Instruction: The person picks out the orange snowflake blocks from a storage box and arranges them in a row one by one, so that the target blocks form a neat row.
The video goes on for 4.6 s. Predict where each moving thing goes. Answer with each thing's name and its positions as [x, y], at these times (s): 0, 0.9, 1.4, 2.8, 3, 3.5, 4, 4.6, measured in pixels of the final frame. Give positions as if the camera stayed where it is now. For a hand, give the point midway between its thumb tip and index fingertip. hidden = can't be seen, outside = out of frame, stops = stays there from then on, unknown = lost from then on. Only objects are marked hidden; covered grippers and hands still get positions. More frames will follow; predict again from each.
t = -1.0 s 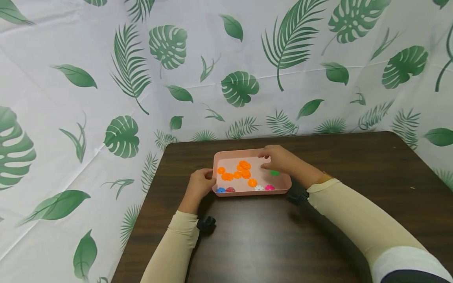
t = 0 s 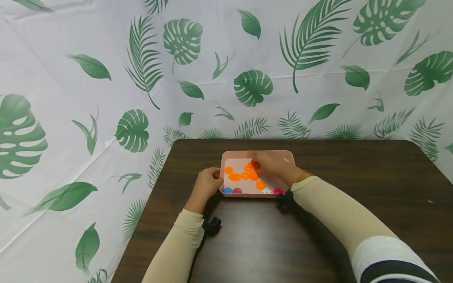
orange snowflake block: [260, 163] [272, 157] [292, 154] [324, 174] stops

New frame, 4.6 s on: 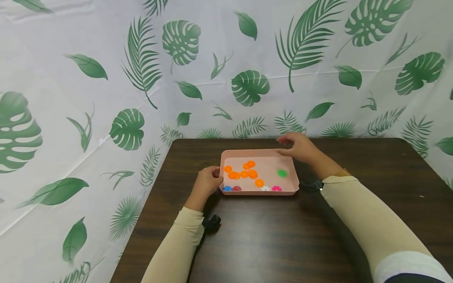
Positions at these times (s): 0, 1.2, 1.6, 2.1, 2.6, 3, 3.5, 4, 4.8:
orange snowflake block: [251, 164] [251, 164] [251, 164] [252, 162] [255, 158] [271, 148] [318, 145] [337, 163] [333, 171]
right hand: [280, 147] [252, 164] [251, 164] [252, 165] [256, 161] [272, 151] [317, 146] [337, 163] [333, 171]

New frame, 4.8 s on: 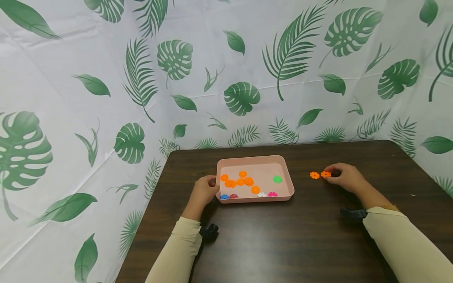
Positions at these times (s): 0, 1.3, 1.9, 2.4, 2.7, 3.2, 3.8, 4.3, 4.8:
right hand: [326, 174] [325, 164] [299, 152] [275, 152] [262, 157] [251, 172] [252, 182] stops

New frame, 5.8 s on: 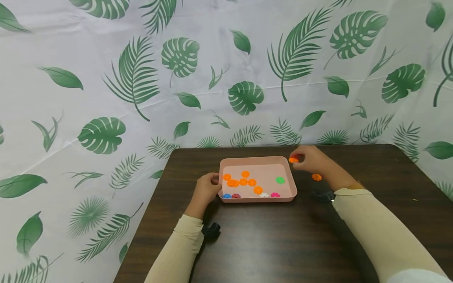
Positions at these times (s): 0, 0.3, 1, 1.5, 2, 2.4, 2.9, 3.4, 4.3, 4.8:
orange snowflake block: [294, 160] [319, 158] [349, 173] [340, 177] stops
right hand: [294, 161] [319, 160] [350, 174] [342, 178] [341, 177] [342, 176] [335, 163] [305, 154] [245, 167] [232, 181]

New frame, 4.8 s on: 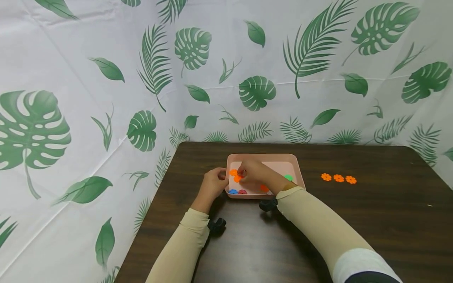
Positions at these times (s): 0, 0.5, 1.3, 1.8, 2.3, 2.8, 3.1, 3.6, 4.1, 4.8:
orange snowflake block: [239, 178] [238, 178] [241, 173] [277, 156] [333, 152] [361, 173] [362, 178] stops
right hand: [241, 179] [240, 180] [243, 174] [280, 158] [335, 154] [364, 174] [366, 179] [366, 180] [367, 180] [344, 157]

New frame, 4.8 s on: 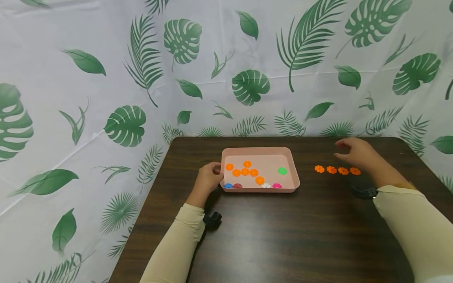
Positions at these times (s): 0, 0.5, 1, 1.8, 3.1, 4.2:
orange snowflake block: [229, 167] [229, 167] [229, 167] [229, 168] [234, 166] [304, 137]
right hand: [337, 150] [298, 142] [252, 155] [233, 167] [238, 167] [307, 140]

